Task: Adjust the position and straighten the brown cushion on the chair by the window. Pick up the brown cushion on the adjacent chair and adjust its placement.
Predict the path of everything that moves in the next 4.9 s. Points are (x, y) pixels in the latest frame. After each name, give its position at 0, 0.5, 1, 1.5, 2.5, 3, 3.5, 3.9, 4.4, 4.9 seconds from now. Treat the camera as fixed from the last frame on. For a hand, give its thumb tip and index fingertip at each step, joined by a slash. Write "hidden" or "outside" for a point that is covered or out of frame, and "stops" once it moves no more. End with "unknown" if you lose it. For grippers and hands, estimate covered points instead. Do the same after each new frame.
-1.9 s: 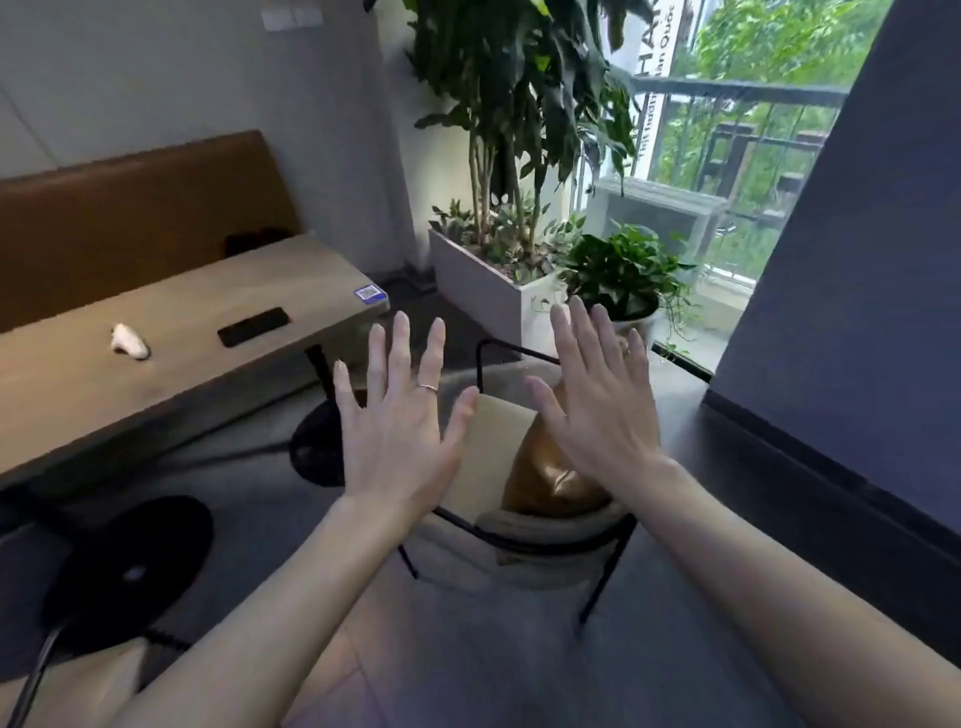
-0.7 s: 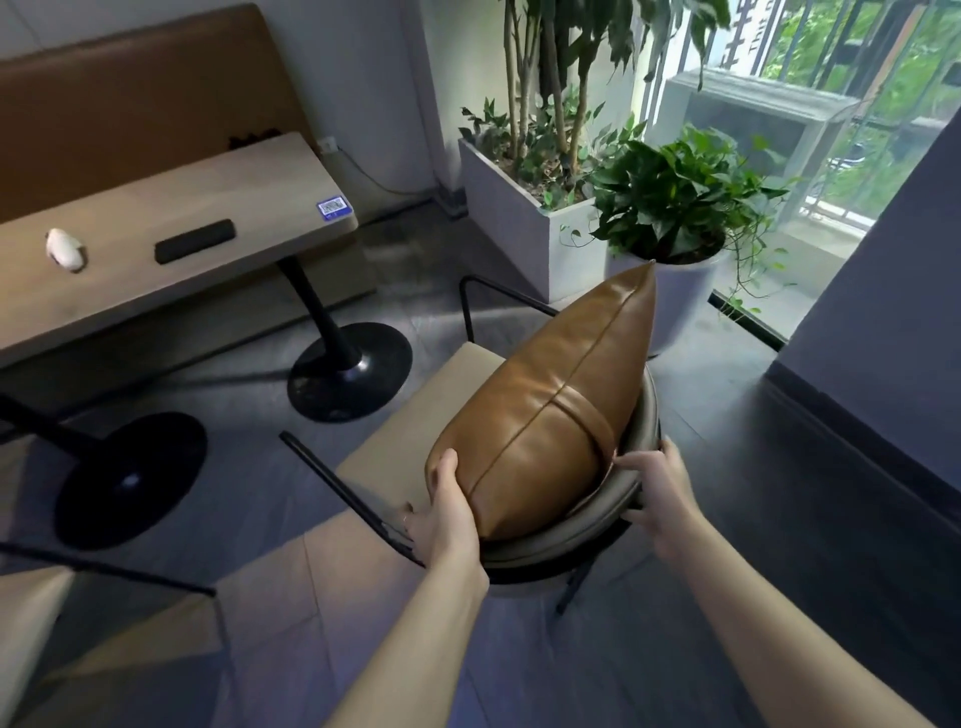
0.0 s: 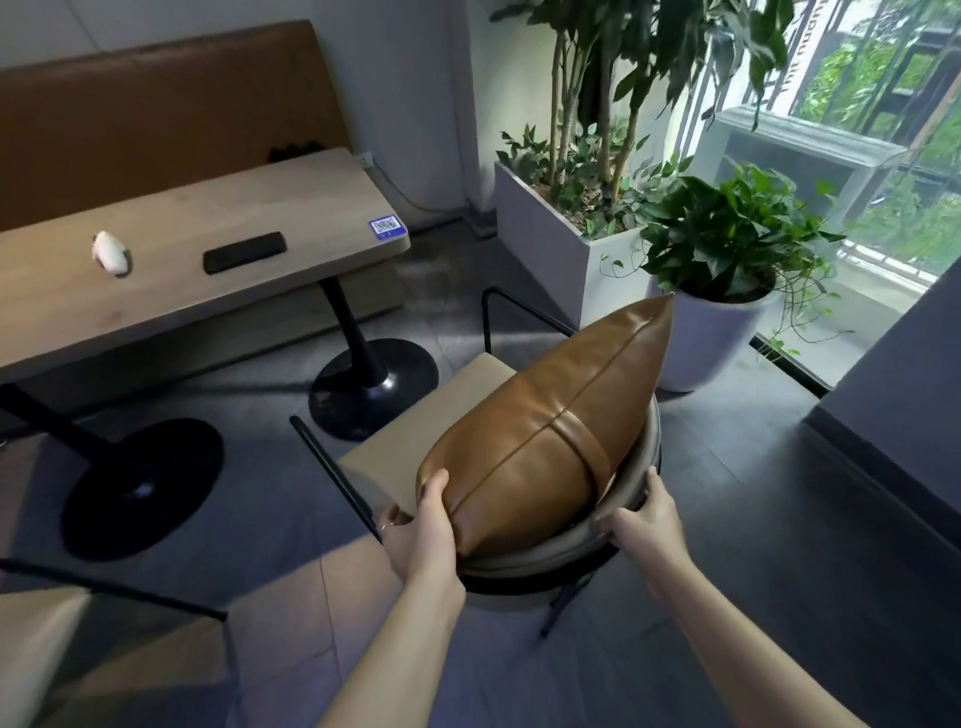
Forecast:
beige armchair with black metal frame: (493, 473) (422, 448) (370, 438) (364, 447) (368, 451) (362, 456) (377, 455) (393, 417) stops
brown leather cushion: (547, 434) (442, 397) (373, 384) (350, 381) (307, 391) (301, 391) (320, 381) (367, 355) stops
left hand: (439, 464)/(399, 494) (318, 398)/(291, 429) (237, 380)/(226, 402) (204, 363)/(163, 335) (401, 425)/(360, 331) (392, 414)/(353, 325) (345, 397)/(312, 346) (98, 477)/(72, 440) unknown
right hand: (588, 521)/(627, 471) (453, 467)/(510, 436) (357, 436)/(430, 410) (405, 420)/(436, 410) (426, 364)/(458, 346) (424, 364)/(457, 349) (393, 376)/(418, 373) (153, 435)/(179, 399) unknown

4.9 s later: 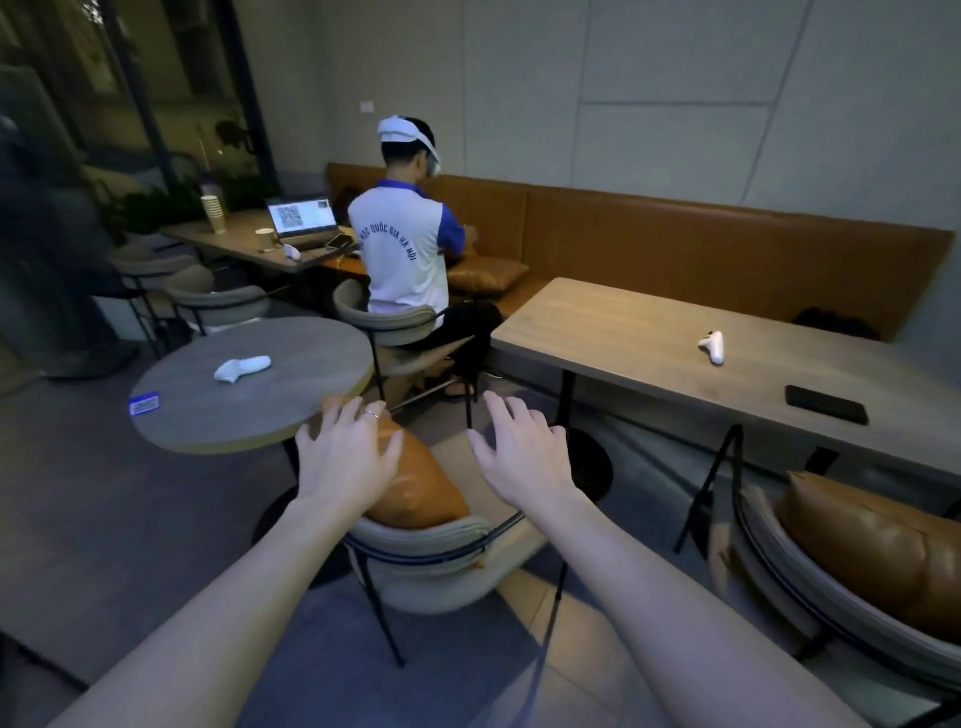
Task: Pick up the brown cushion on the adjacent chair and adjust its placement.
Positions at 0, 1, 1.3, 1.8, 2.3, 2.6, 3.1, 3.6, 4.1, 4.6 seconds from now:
beige armchair with black metal frame: (443, 525) (444, 522) (446, 520) (463, 516) (497, 506) (519, 504) (522, 501) (516, 502) stops
brown leather cushion: (408, 483) (387, 470) (390, 475) (421, 465) (483, 453) (513, 446) (517, 445) (511, 441) (513, 427) (509, 424)
left hand: (396, 428)/(379, 403) (359, 440)/(324, 449) (368, 431)/(335, 442) (411, 427)/(372, 456) (487, 425)/(439, 455) (510, 425)/(467, 453) (465, 411)/(450, 426) (458, 397)/(451, 414) stops
right hand: (472, 427)/(489, 392) (438, 506)/(479, 518) (449, 512)/(472, 524) (494, 501)/(518, 503) (563, 483)/(587, 482) (547, 486)/(589, 495) (512, 478)/(559, 506) (502, 479)/(536, 497) (507, 458)/(534, 484) (467, 453)/(488, 468)

